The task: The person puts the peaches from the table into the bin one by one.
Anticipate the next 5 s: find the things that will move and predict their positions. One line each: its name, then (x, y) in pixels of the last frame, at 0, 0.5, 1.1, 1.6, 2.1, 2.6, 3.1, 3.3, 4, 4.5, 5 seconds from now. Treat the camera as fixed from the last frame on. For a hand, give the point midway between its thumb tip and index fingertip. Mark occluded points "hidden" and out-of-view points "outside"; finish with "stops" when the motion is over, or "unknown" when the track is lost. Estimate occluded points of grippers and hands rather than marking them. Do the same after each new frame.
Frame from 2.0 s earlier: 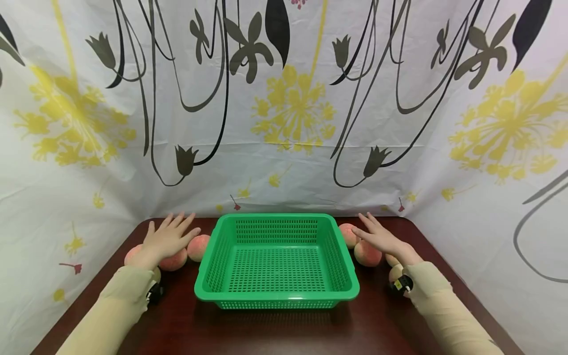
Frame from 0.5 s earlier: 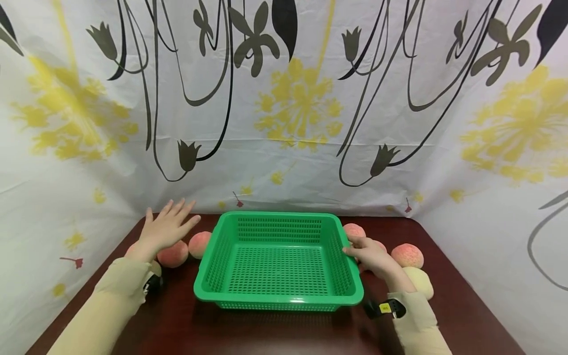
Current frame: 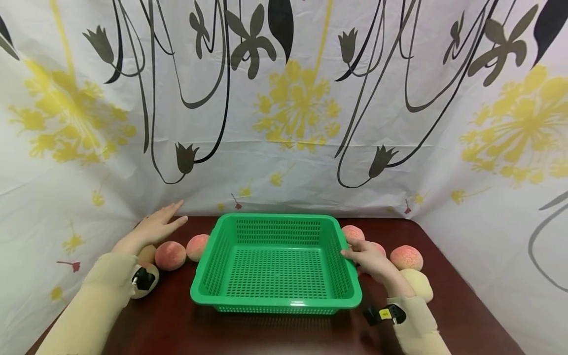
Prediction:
pink and yellow peach: (198, 248) (198, 248) (198, 248) (198, 247) (199, 247) (199, 248) (199, 246) (199, 243) (194, 230) (193, 215) (209, 212)
left hand: (191, 210) (204, 224) (215, 237) unknown

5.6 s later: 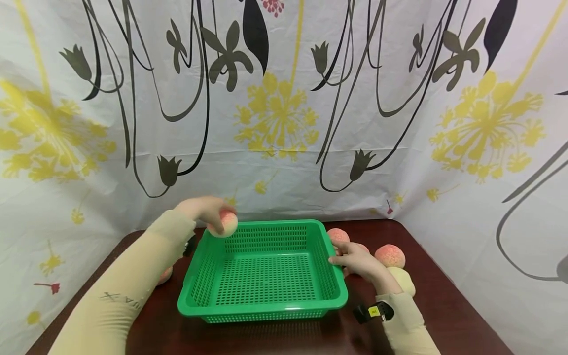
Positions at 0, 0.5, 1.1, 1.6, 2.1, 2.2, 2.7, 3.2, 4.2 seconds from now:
pink and yellow peach: (223, 223) (256, 235) (280, 247) (292, 251) (297, 251) (298, 251) stops
left hand: (234, 224) (268, 237) (292, 250) (304, 253) (310, 252) (311, 252) (315, 251) (315, 251) (296, 224)

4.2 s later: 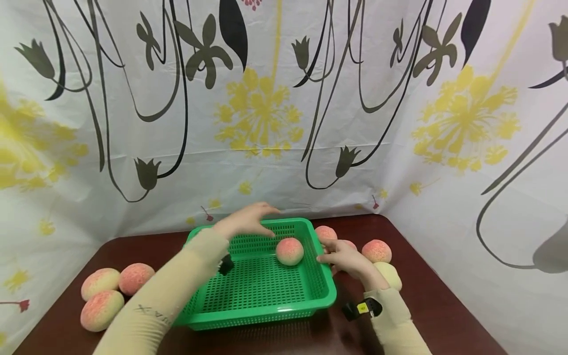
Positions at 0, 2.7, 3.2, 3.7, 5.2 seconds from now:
pale yellow blushed peach: (100, 283) hidden hidden (86, 270) (194, 229)

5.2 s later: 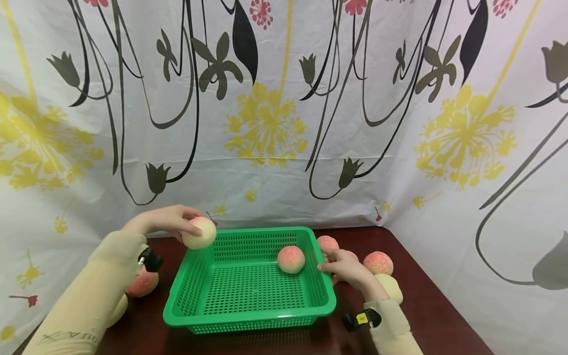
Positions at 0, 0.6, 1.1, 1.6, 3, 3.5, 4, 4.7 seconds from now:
pale yellow blushed peach: (199, 233) (239, 247) (262, 261) (272, 269) (280, 282) (282, 283) (283, 285) (292, 283)
left hand: (210, 228) (251, 244) (275, 258) (285, 266) (295, 277) (296, 281) (292, 287) (301, 287)

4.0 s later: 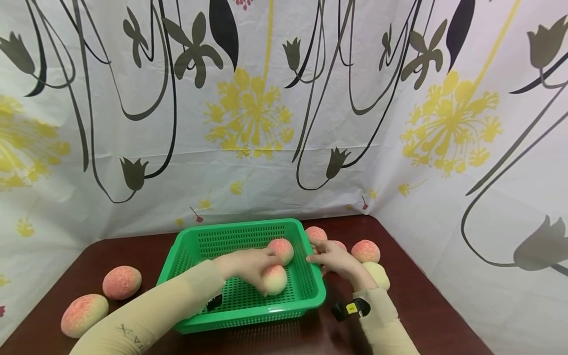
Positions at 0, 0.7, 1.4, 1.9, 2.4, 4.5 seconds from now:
pale yellow blushed peach: (272, 279) (282, 277) stops
left hand: (282, 281) (291, 280) (296, 276) (293, 271) (215, 210) (134, 270)

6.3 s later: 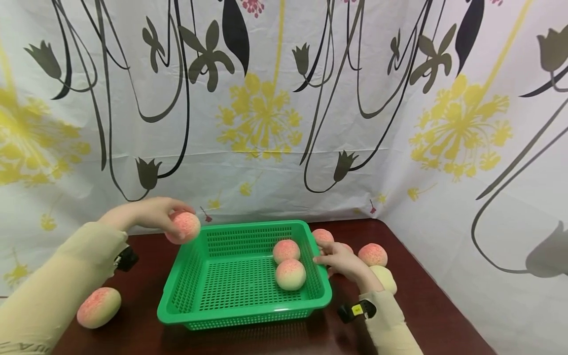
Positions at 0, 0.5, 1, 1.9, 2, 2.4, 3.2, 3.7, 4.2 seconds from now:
reddish pink peach: (183, 228) (203, 246) (233, 272) (251, 290) (253, 290) (263, 292) (278, 292) (282, 296) (281, 296)
left hand: (195, 226) (215, 244) (245, 271) (263, 291) (264, 292) (274, 295) (287, 297) stops

